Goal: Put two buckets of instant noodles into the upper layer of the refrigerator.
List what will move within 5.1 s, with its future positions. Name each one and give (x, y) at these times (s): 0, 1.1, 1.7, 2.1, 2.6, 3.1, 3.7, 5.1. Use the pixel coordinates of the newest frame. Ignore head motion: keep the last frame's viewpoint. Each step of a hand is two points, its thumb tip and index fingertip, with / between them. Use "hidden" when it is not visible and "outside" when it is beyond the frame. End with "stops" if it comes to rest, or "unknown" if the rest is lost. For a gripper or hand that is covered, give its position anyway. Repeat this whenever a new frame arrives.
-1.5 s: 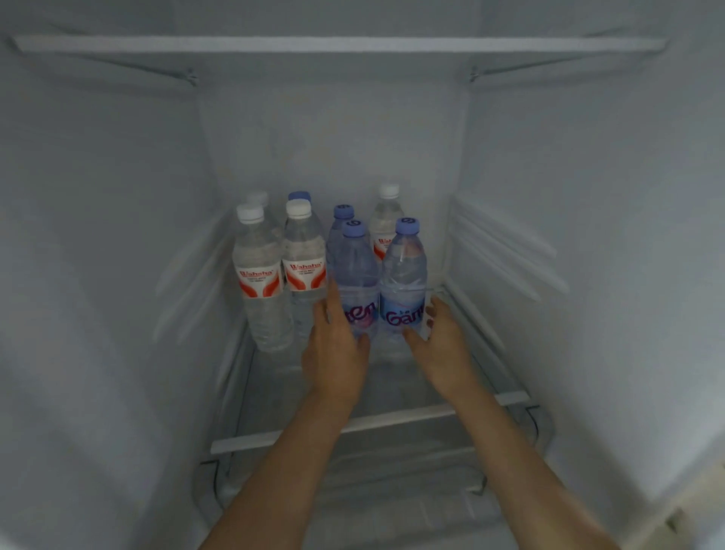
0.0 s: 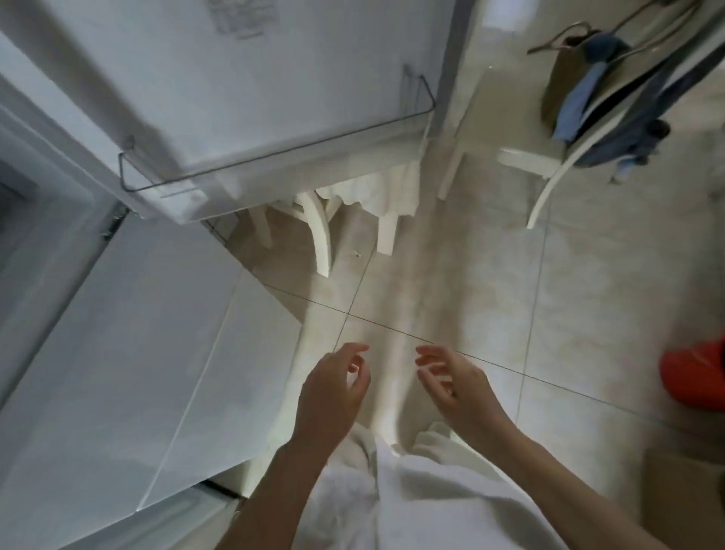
white plastic bag: hidden (250, 7) (250, 7) (250, 7) (250, 7) (250, 7) outside (277, 0)
left hand: (367, 364)/(369, 347) (528, 177)/(529, 170) (498, 89)/(496, 90) (471, 48)/(468, 49) (399, 10)/(394, 5) outside outside (292, 34)/(282, 41)
right hand: (420, 371)/(416, 354) (568, 175)/(561, 171) (539, 72)/(529, 74) (504, 15)/(496, 17) outside outside outside outside

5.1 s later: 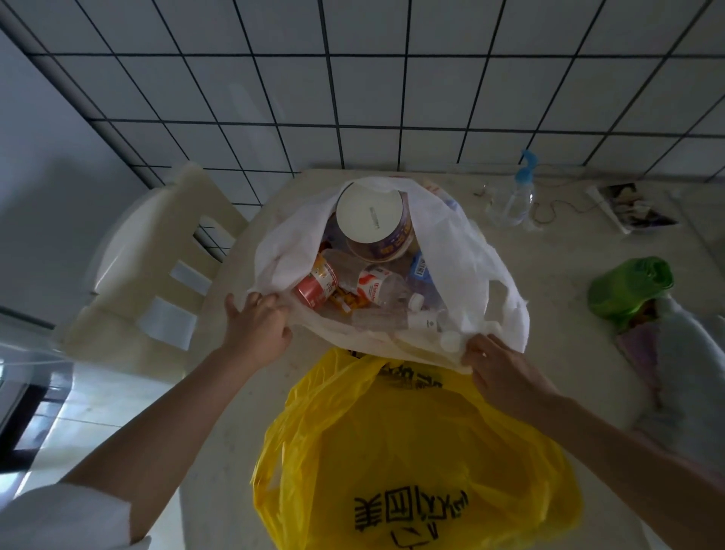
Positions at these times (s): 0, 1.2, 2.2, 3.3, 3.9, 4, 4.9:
red instant noodle bucket: (316, 282) (316, 282) (304, 264) (240, 302) (189, 527) outside outside
purple instant noodle bucket: (373, 221) (373, 221) (363, 211) (380, 259) (363, 479) (357, 512) outside
left hand: (286, 326)/(285, 314) (257, 244)/(260, 242) (302, 288)/(330, 251) (294, 326)/(265, 252) (224, 449)/(225, 441) (205, 494)/(202, 495) outside
right hand: (478, 375)/(466, 364) (429, 219)/(433, 200) (389, 256)/(356, 224) (389, 310)/(421, 215) (381, 490)/(435, 447) (379, 526)/(435, 480) outside

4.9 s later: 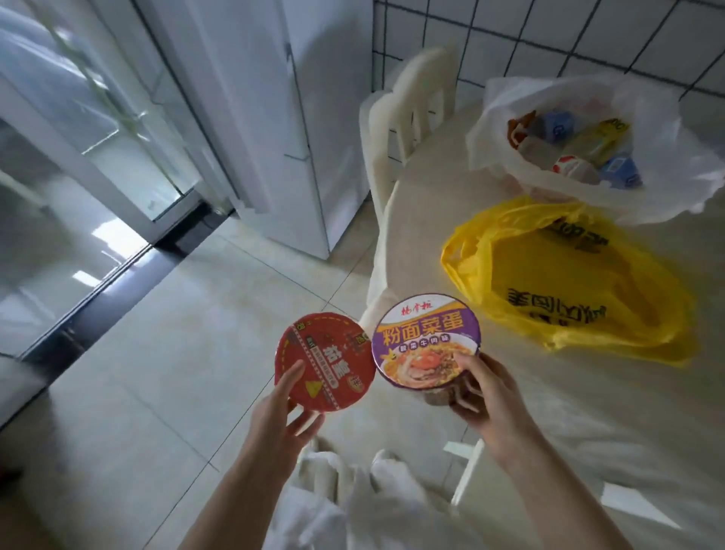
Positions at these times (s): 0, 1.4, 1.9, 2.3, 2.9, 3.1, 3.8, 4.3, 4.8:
red instant noodle bucket: (325, 362) (33, 300) (50, 180) (69, 98) outside outside outside outside outside
purple instant noodle bucket: (426, 342) (72, 250) (82, 135) (70, 47) outside outside outside outside outside
left hand: (308, 368)/(307, 380) outside/(6, 317) outside/(24, 185) (19, 70)/(48, 100) outside outside outside outside outside
right hand: (452, 355)/(454, 349) (86, 253)/(93, 249) (87, 135)/(102, 141) (50, 33)/(101, 67) outside outside outside outside outside

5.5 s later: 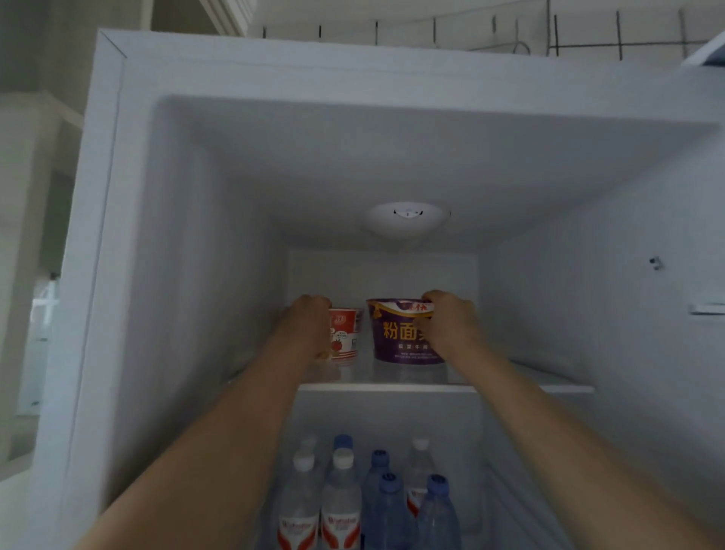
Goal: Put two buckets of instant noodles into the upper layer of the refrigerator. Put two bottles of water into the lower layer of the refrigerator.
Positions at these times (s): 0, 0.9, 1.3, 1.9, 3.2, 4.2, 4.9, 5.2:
red instant noodle bucket: (334, 333) (299, 343) (299, 343) hidden hidden hidden hidden hidden
left hand: (324, 331)/(326, 315) (347, 305)/(345, 287) (410, 457)/(416, 426) unknown
right hand: (422, 316)/(420, 309) (426, 315)/(447, 279) (479, 463)/(495, 417) unknown

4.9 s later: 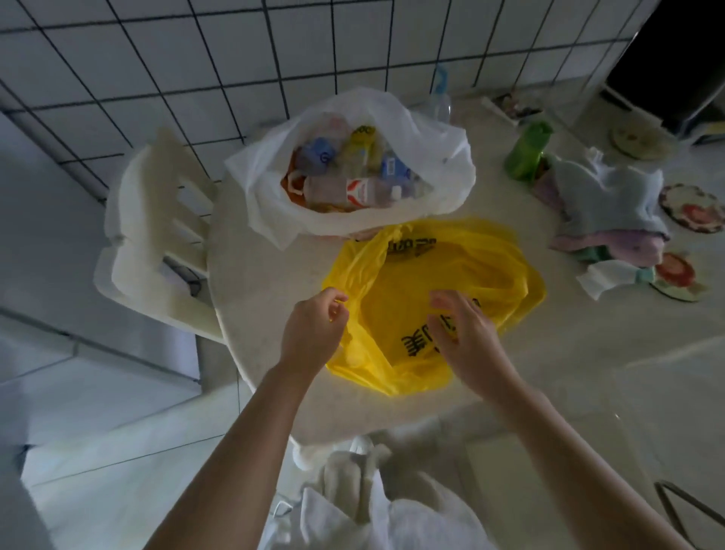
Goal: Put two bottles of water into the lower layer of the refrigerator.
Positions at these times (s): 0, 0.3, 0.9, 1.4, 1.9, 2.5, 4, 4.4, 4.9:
white-capped water bottle with red label: (351, 192) (351, 192) (351, 192) (348, 192) (349, 193) (360, 167) (345, 236) (352, 352) outside
white-capped water bottle with red label: hidden hidden hidden hidden hidden (416, 148) (445, 223) (462, 338) (517, 526)
left hand: (344, 308)/(347, 300) (342, 245)/(346, 242) (359, 181)/(361, 170) (371, 202)/(378, 174) (367, 204)/(374, 175) (362, 176)/(353, 141) (376, 248)/(333, 211) (393, 358)/(335, 325) outside
right hand: (429, 316)/(429, 293) (414, 246)/(413, 229) (408, 179)/(398, 159) (415, 197)/(413, 179) (462, 204)/(426, 197) (411, 158)/(406, 127) (427, 240)/(456, 177) (450, 355)/(465, 301) outside/(496, 470)

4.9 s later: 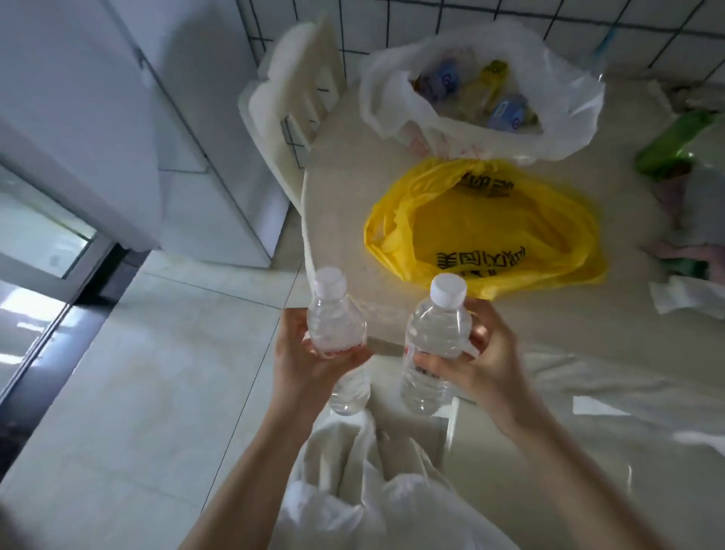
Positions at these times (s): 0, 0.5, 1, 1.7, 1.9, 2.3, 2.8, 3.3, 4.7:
white-capped water bottle with red label: (340, 340) (187, 475) outside outside outside outside outside outside outside
white-capped water bottle with red label: (435, 345) (281, 439) outside outside outside outside outside outside outside
left hand: (367, 359)/(324, 324) (229, 476)/(166, 458) outside outside outside outside outside outside outside
right hand: (415, 364)/(441, 306) (261, 477)/(284, 388) outside/(16, 498) outside outside outside outside outside outside

